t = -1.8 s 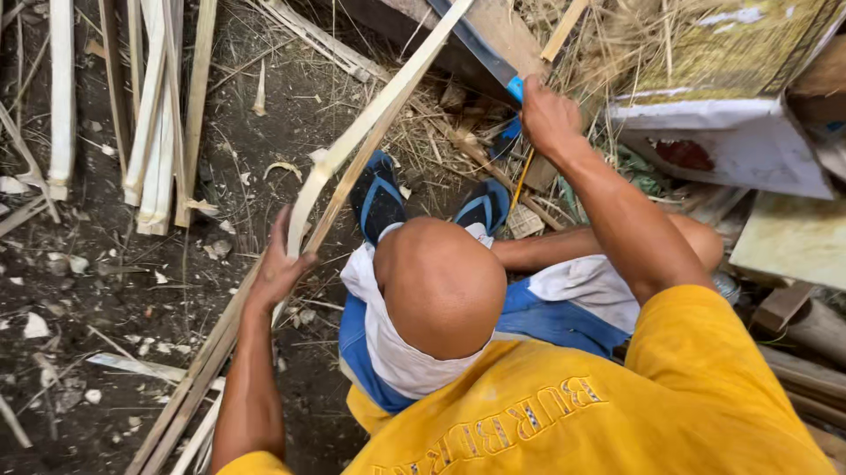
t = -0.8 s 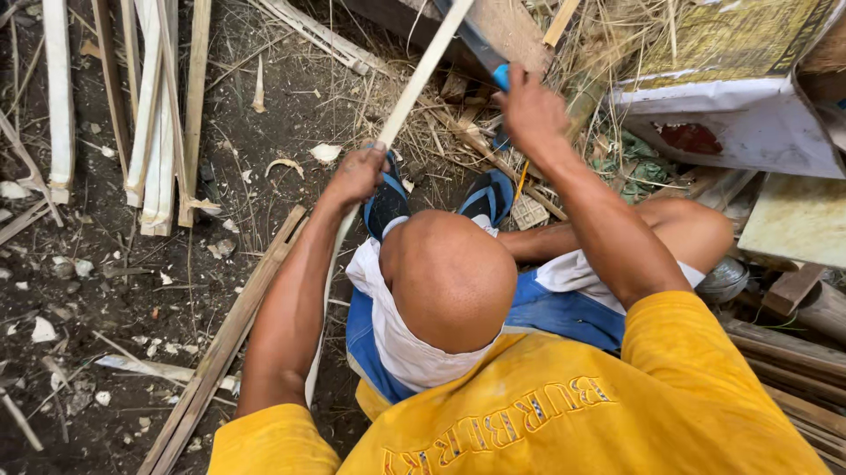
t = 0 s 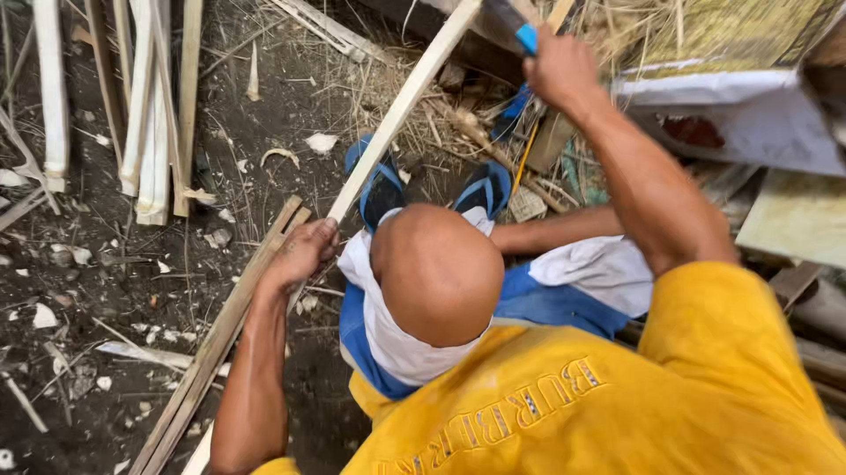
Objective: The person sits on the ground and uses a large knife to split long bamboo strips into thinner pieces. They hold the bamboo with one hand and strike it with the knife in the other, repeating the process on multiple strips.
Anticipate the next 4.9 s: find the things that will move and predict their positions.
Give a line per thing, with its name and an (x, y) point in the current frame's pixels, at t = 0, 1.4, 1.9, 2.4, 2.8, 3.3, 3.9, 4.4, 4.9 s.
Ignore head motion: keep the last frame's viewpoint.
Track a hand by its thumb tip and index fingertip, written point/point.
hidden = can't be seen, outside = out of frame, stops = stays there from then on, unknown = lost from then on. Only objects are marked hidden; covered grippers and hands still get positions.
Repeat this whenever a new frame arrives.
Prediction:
large knife with blue handle: (509, 18) (530, 67) (481, 65) (478, 71) (474, 67) (494, 46) (382, 92) (500, 29) (464, 59)
long tan bamboo strip: (337, 218) (365, 170) (365, 170) (334, 164) (321, 161) (319, 161) (360, 163) (349, 187) (340, 197)
pale white bamboo strip: (377, 148) (420, 69) (423, 71) hidden hidden hidden hidden hidden hidden
left hand: (332, 219)/(335, 244) (403, 128)/(391, 115) (399, 114)/(394, 88) unknown
right hand: (533, 69)/(550, 56) (519, 127)/(520, 132) (491, 137)/(502, 150) (486, 145)/(491, 160) (481, 142)/(491, 154) (485, 103)/(490, 113) (435, 147)/(462, 135) (509, 64)/(534, 72) (500, 87)/(524, 87)

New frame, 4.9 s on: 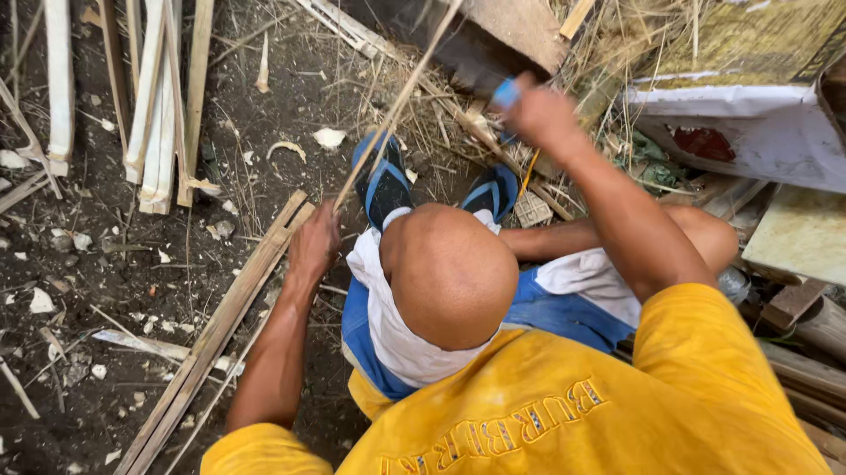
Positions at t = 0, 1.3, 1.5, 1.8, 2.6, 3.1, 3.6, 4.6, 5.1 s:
large knife with blue handle: (469, 66) (486, 39) (396, 134) (611, 7) (454, 91) (361, 142) (351, 163) (483, 60) (453, 87)
long tan bamboo strip: (344, 195) (349, 196) (349, 195) (333, 229) (328, 205) (361, 177) (348, 183) (266, 247) (128, 136)
left hand: (338, 214)/(334, 206) (346, 198)/(353, 210) (350, 198)/(354, 210) (339, 232)/(338, 227) (327, 219)/(321, 218) (360, 179)/(363, 185) (347, 187)/(347, 200) (331, 148)/(314, 130) (191, 125)/(189, 118)
right hand: (503, 94)/(527, 95) (504, 79)/(532, 83) (463, 156)/(486, 141) (574, 29)/(589, 44) (489, 130)/(511, 118) (433, 186)/(456, 169) (437, 193)/(456, 175) (495, 88)/(518, 104) (488, 145)/(505, 154)

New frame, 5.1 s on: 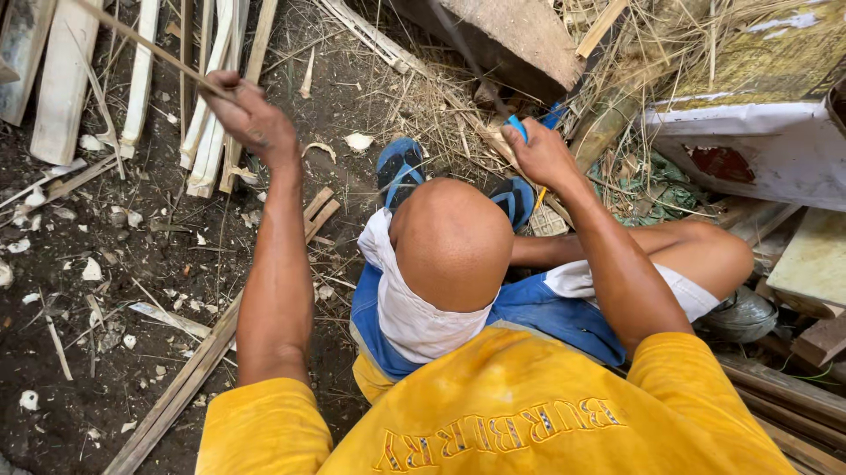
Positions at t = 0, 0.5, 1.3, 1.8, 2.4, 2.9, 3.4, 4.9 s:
large knife with blue handle: (476, 73) (531, 62) (465, 59) (486, 60) (423, 125) (491, 92) (384, 150) (427, 108)
long tan bamboo strip: (185, 69) (389, 95) (383, 160) (373, 173) (376, 149) (366, 164) (387, 136) (381, 156)
left hand: (238, 84)/(237, 76) (384, 123)/(382, 114) (380, 172)/(375, 179) (363, 188)/(356, 193) (363, 167)/(360, 165) (344, 200)/(340, 196) (372, 164)/(362, 164) (376, 167)/(373, 177)
right hand: (505, 128)/(522, 140) (528, 119)/(522, 137) (490, 114)/(513, 116) (522, 109)/(546, 107) (472, 164)/(493, 154) (518, 119)/(546, 112) (467, 164)/(485, 146) (467, 145)/(486, 131)

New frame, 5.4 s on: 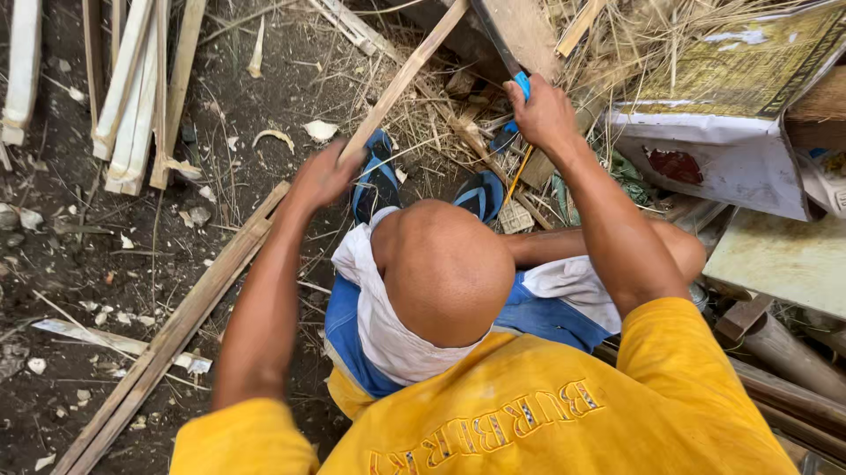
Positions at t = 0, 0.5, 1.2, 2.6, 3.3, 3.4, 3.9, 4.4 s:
large knife with blue handle: (500, 45) (373, 119) (365, 143) (359, 132) (467, 76) (477, 63) (515, 46) (381, 119)
long tan bamboo strip: (357, 142) (379, 111) (352, 154) (334, 178) (330, 185) (334, 186) (333, 191) (374, 108)
left hand: (361, 154)/(349, 147) (365, 139)/(368, 144) (348, 165)/(341, 180) (334, 190)/(337, 193) (331, 190)/(320, 195) (330, 190)/(325, 200) (338, 206)/(325, 193) (359, 135)/(353, 134)
right hand: (509, 83)/(527, 95) (461, 143)/(482, 124) (458, 161)/(476, 145) (440, 173)/(462, 159) (485, 124)/(506, 120) (487, 116)/(509, 115) (535, 88)/(550, 102) (469, 152)/(484, 127)

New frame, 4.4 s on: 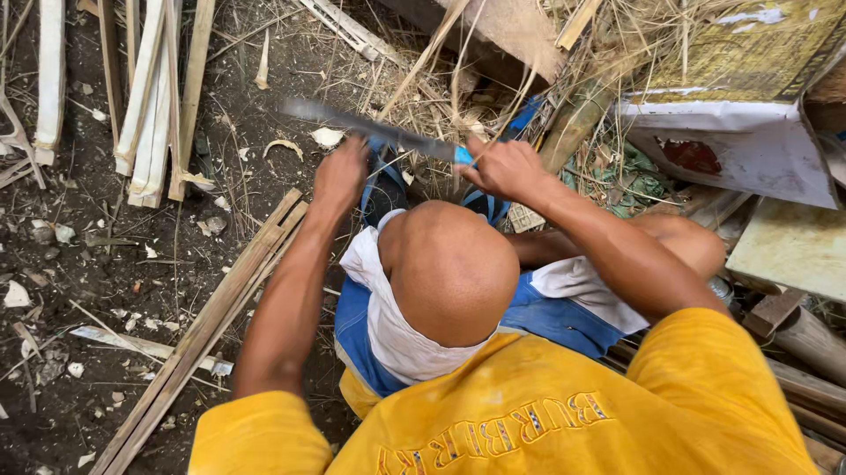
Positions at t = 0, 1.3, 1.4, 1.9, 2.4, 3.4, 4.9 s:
large knife with blue handle: (383, 132) (415, 117) (361, 175) (507, 70) (489, 51) (540, 63) (384, 162)
long tan bamboo strip: (377, 121) (357, 190) (367, 185) (364, 190) (364, 188) (363, 135) (334, 205)
left hand: (362, 148)/(357, 147) (348, 205)/(359, 219) (355, 198)/(361, 214) (372, 162)/(383, 176) (366, 195)/(365, 215) (357, 139)/(354, 122) (330, 212)/(327, 216)
right hand: (471, 162)/(485, 138) (461, 165)/(484, 153) (456, 190)/(472, 168) (518, 101)/(533, 107) (495, 111)/(518, 107) (536, 121)/(548, 120) (468, 176)/(486, 160)

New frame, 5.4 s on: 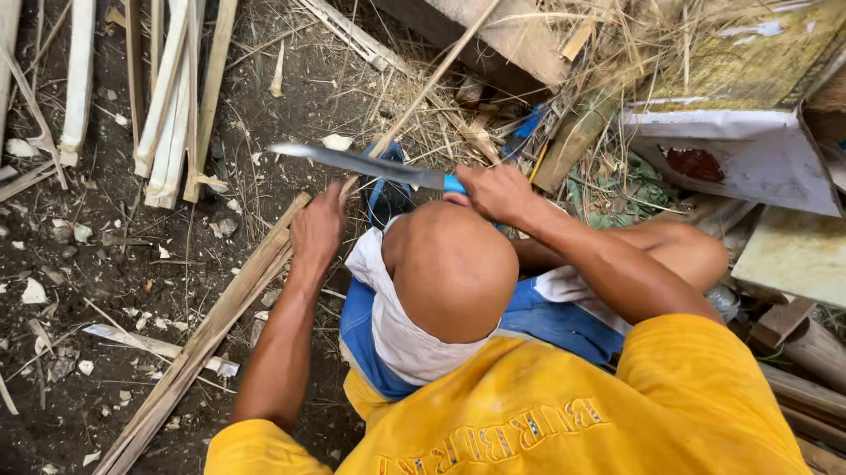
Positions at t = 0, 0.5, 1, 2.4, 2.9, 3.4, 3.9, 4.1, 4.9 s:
large knife with blue handle: (373, 166) (494, 65) (378, 172) (434, 101) (500, 61) (569, 55) (549, 43) (479, 55) (384, 84)
long tan bamboo strip: (346, 189) (345, 190) (360, 175) (349, 181) (374, 148) (364, 167) (354, 161) (370, 130) (182, 344)
left hand: (341, 197)/(333, 198) (352, 199)/(340, 176) (358, 183)/(353, 183) (346, 189)/(345, 182) (386, 161)/(372, 123) (358, 171)/(357, 160) (355, 170)/(348, 169) (378, 138)/(368, 111) (306, 212)/(296, 197)
right hand: (460, 186)/(477, 166) (515, 119)/(539, 120) (464, 181)/(481, 162) (475, 154)/(499, 150) (515, 128)/(541, 118) (560, 96)/(578, 108) (543, 87)/(555, 104) (498, 116)/(518, 118) (442, 173)/(453, 154)

